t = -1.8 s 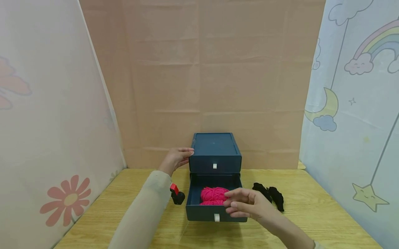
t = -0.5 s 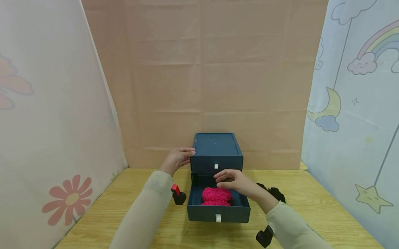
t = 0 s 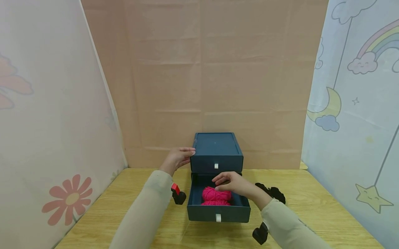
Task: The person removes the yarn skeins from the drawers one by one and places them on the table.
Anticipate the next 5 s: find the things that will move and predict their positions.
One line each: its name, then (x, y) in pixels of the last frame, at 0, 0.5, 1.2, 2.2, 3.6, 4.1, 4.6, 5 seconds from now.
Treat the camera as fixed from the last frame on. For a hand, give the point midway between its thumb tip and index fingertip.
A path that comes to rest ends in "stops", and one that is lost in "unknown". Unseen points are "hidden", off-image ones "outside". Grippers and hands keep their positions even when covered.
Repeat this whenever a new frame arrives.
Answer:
pink yarn skein: (216, 194) (216, 194) (217, 195) (229, 172) hidden (296, 197) (296, 200) (296, 203)
right hand: (217, 188) (218, 193) (220, 196) (233, 170) unknown

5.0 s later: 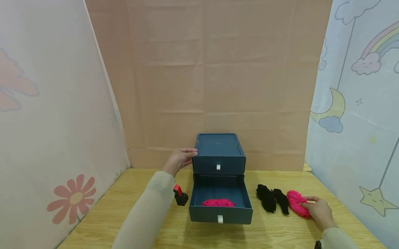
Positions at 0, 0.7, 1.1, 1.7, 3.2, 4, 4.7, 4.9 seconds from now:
right hand: (308, 204) (304, 203) (304, 201) (303, 190) (232, 190) (221, 208) (222, 210) unknown

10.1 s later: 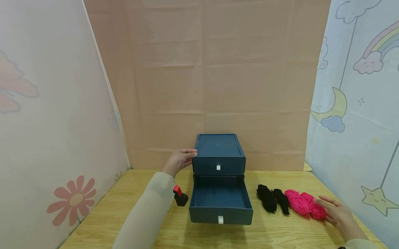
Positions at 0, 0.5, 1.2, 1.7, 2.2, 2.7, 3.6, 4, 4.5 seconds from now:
dark blue drawer with white tab: (221, 212) (221, 212) (221, 212) (221, 212) (221, 212) (221, 212) (221, 212) (220, 210) (219, 201)

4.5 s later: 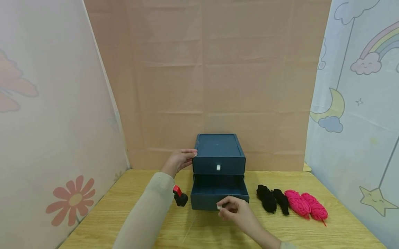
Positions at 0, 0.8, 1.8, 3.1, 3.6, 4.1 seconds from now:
dark blue drawer with white tab: (219, 201) (219, 191) (218, 183) stops
right hand: (221, 210) (222, 196) (222, 187) (223, 202) (221, 203) (221, 204)

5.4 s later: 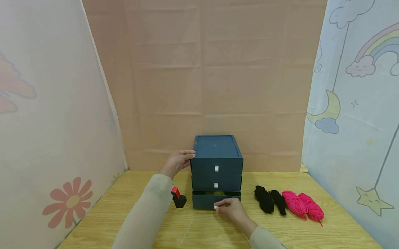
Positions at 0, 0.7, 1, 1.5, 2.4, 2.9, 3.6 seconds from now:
dark blue drawer with white tab: (216, 201) (217, 207) (216, 210) (217, 214) (217, 220) stops
right hand: (219, 211) (219, 218) (219, 221) (219, 227) (220, 235) (220, 237) (219, 239)

